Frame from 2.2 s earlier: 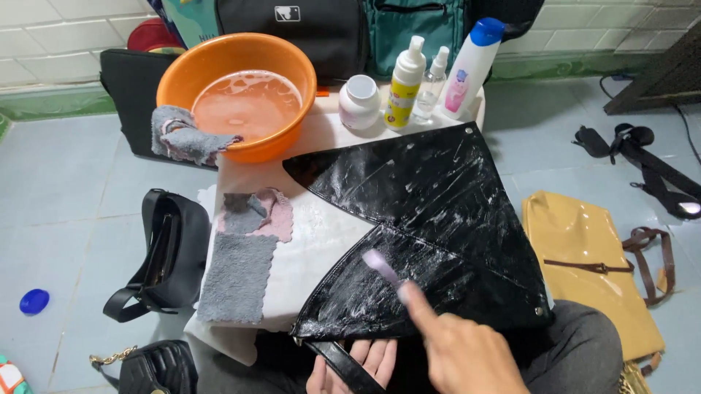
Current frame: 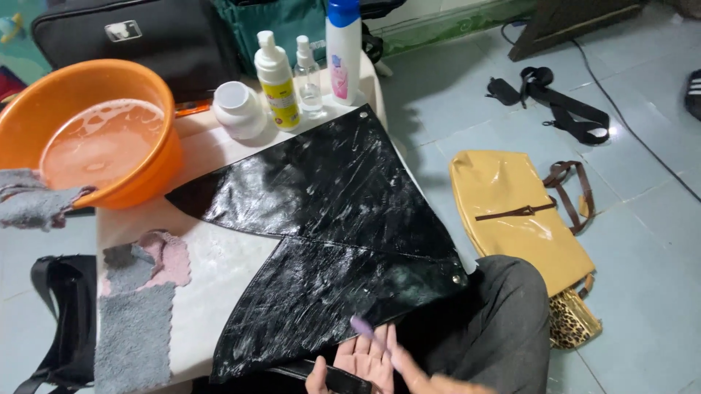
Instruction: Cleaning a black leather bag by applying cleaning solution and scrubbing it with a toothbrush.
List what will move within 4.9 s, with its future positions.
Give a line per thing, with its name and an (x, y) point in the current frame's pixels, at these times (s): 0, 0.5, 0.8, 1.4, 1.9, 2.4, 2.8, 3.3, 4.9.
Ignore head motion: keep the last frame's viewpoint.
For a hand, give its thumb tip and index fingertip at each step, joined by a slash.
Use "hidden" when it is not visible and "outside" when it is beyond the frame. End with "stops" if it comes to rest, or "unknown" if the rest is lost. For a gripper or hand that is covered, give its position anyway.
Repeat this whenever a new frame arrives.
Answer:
purple toothbrush: hidden (386, 336) (406, 322) (442, 295) (442, 307) (454, 302) (460, 309) (424, 280) (337, 260)
wet black leather bag: (323, 246) (323, 244) (320, 247) (323, 245) (328, 246) (331, 243) (331, 245) (324, 248) (336, 240)
left hand: (320, 365)/(363, 340) (327, 352)/(377, 328) (328, 355)/(374, 313) (366, 341)/(387, 292) (382, 349)/(413, 300) (388, 342)/(414, 296) (391, 340)/(416, 293) (361, 353)/(374, 316) (224, 367)/(189, 372)

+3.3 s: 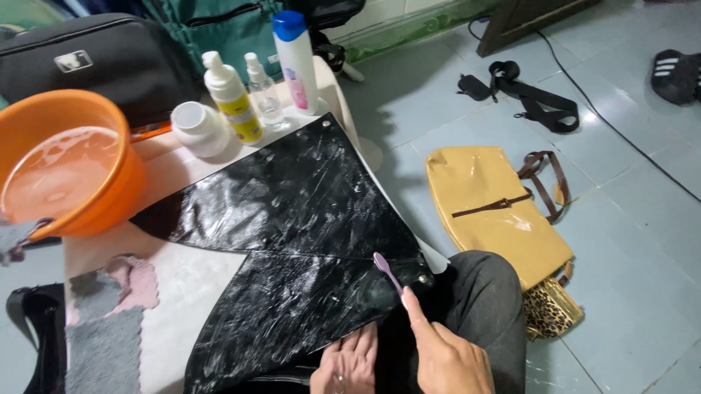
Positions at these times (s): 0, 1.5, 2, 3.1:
purple toothbrush: (393, 280) (301, 268) (296, 244) (234, 251)
wet black leather bag: (290, 257) (302, 248) stops
left hand: (336, 359)/(348, 320) (209, 385)/(171, 393) (239, 385)/(220, 355) (231, 365)/(222, 352)
right hand: (415, 347)/(399, 301) (348, 283)/(325, 266) (339, 258)/(327, 229) (288, 254)/(246, 233)

